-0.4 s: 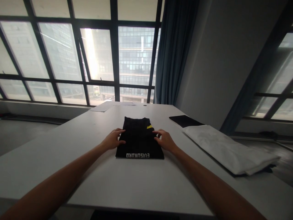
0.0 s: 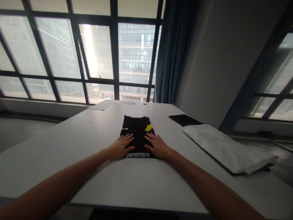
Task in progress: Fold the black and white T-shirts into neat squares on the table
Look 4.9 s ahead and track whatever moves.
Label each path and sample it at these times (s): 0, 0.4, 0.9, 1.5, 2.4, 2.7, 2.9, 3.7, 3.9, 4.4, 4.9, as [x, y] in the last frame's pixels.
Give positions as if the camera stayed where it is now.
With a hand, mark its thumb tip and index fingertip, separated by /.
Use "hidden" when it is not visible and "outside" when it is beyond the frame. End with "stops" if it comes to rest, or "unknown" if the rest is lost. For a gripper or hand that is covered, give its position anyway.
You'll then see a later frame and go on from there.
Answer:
black T-shirt with yellow and white print: [138, 138] [138, 138] [139, 137] [143, 144] [136, 139] [137, 139] [137, 139] [137, 139] [137, 139] [137, 139] [140, 134]
left hand: [134, 146]/[135, 138] [132, 148]/[133, 138] [120, 143]/[124, 139] [123, 146]/[125, 147] [122, 138]/[122, 135] [135, 142]/[136, 135] [135, 144]/[135, 137] [134, 132]/[131, 128] [133, 134]/[130, 130] [137, 144]/[135, 136] [133, 146]/[133, 134]
right hand: [145, 144]/[145, 135] [145, 146]/[145, 137] [161, 142]/[154, 137] [162, 146]/[159, 148] [153, 139]/[151, 134] [143, 141]/[142, 134] [143, 142]/[143, 136] [140, 132]/[142, 128] [143, 132]/[145, 129] [145, 132]/[149, 128] [144, 123]/[144, 123]

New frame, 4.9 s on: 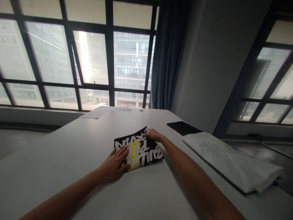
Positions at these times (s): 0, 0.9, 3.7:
black T-shirt with yellow and white print: [139, 150] [185, 126] [189, 129]
white T-shirt: [230, 160] [230, 160] [126, 161]
left hand: [131, 164]/[131, 149] [131, 163]/[131, 153] [118, 140]/[123, 144]
right hand: [142, 135]/[143, 134] [180, 130]/[183, 127] [135, 142]/[136, 146]

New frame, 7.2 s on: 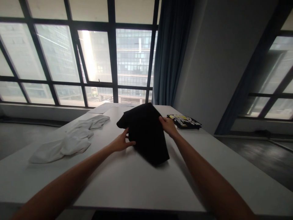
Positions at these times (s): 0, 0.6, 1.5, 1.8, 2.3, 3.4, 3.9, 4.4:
black T-shirt with small red mark: [146, 131] [145, 123] [140, 146] [144, 133] [129, 138] [72, 110] [80, 128] [72, 131]
left hand: [134, 143]/[131, 129] [112, 118]/[111, 115] [121, 151]/[122, 136] [119, 128]/[120, 126] [117, 125]/[115, 125] [104, 106]/[98, 97] [100, 122]/[97, 119] [101, 124]/[98, 122]
right hand: [159, 117]/[161, 125] [161, 120]/[160, 114] [166, 148]/[164, 135] [174, 120]/[173, 112] [162, 141]/[162, 132] [165, 137]/[165, 135] [176, 130]/[178, 128] [181, 118]/[182, 115]

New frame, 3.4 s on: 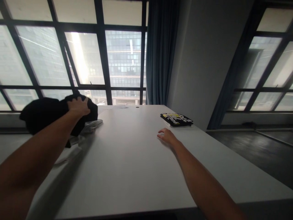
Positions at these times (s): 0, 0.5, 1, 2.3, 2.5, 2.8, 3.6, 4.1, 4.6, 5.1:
black T-shirt with yellow and white print: [177, 118] [177, 118] [172, 116] [131, 124] [129, 135] [126, 145] [130, 140] [120, 113] [86, 129] [77, 125]
black T-shirt with small red mark: [55, 115] [67, 133] [58, 138] stops
black T-shirt with gray lettering: [178, 124] [178, 124] [178, 124] [178, 124] [178, 124] [178, 124] [178, 124] [178, 124] [178, 124] [172, 117]
left hand: [94, 109]/[86, 100] [91, 125]/[88, 123] [92, 128]/[89, 125] [105, 122]/[107, 125] [101, 124]/[101, 127] [111, 133]/[114, 128] [112, 131]/[112, 129] [108, 107]/[110, 106] [98, 122]/[95, 120] [99, 130]/[99, 129]
right hand: [158, 136]/[158, 133] [169, 128]/[170, 125] [172, 116]/[174, 113] [159, 121]/[158, 121] [162, 126]/[162, 129] [148, 135]/[148, 132] [165, 133]/[166, 130] [161, 138]/[161, 134] [163, 136]/[165, 133] [171, 129]/[173, 127]

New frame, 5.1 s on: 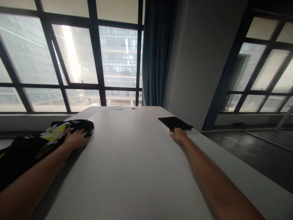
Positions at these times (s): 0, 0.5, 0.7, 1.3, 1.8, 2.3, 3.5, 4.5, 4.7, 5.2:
black T-shirt with yellow and white print: [57, 133] [40, 145] [40, 145] [40, 145] [40, 145] [40, 145] [40, 145] hidden hidden hidden
black T-shirt with gray lettering: [175, 123] [165, 144] [143, 186] [125, 192] [140, 211] [129, 153] [121, 166] [41, 147] [28, 152] [28, 152]
left hand: [89, 137]/[88, 135] [123, 146]/[122, 138] [135, 161]/[133, 149] [115, 141]/[117, 142] [111, 175]/[119, 155] [80, 132]/[84, 128] [126, 156]/[129, 142] [84, 144]/[78, 141] [75, 144]/[75, 140] [91, 143]/[90, 138]
right hand: [171, 134]/[173, 131] [152, 129]/[149, 121] [146, 149]/[143, 139] [165, 128]/[164, 130] [159, 174]/[152, 163] [172, 131]/[168, 130] [150, 156]/[145, 146] [164, 144]/[165, 138] [169, 140]/[172, 136] [170, 136]/[173, 134]

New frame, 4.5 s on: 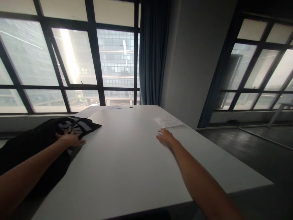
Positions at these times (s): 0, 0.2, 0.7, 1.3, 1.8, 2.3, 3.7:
black T-shirt with gray lettering: [55, 134] [46, 137] stops
white T-shirt: [169, 122] [169, 122] [169, 122] [147, 130] [133, 143] [124, 144] [118, 144]
left hand: [86, 137]/[81, 134] [78, 137]/[78, 134] [92, 136]/[91, 132] [118, 144]/[115, 143] [119, 139]/[119, 137] [112, 131]/[112, 129] [101, 125]/[102, 125]
right hand: [157, 137]/[158, 132] [161, 134]/[164, 130] [163, 131]/[166, 129] [141, 137]/[140, 135] [145, 136]/[144, 136] [150, 125]/[149, 127] [151, 141]/[149, 138]

